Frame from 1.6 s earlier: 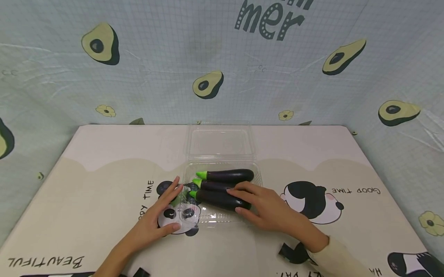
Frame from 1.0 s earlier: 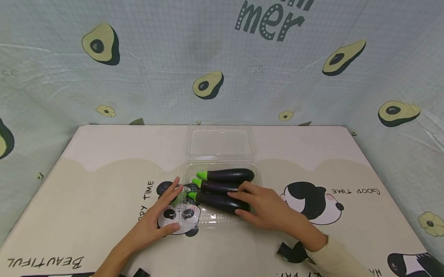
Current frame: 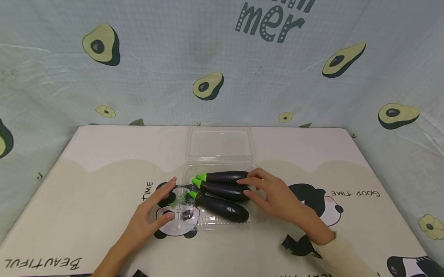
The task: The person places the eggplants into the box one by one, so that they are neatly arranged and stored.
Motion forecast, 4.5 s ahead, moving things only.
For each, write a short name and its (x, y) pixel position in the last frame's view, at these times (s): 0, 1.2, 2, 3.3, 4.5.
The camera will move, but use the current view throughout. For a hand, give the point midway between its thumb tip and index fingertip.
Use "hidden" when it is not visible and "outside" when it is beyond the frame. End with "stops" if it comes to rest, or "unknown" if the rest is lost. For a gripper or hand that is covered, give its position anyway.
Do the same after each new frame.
clear plastic clamshell box: (221, 180) (221, 180) (222, 179) (222, 171) (222, 176)
left hand: (171, 199) (170, 147) (174, 145) (169, 143) (171, 151)
right hand: (239, 188) (257, 144) (258, 141) (268, 137) (271, 152)

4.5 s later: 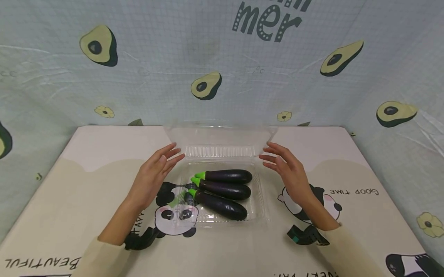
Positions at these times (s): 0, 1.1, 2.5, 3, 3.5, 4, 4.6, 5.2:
clear plastic clamshell box: (220, 175) (219, 187) (221, 191) stops
left hand: (169, 151) (167, 171) (170, 185) (171, 188) (173, 197) (173, 202) stops
right hand: (268, 151) (271, 178) (267, 197) (265, 203) stops

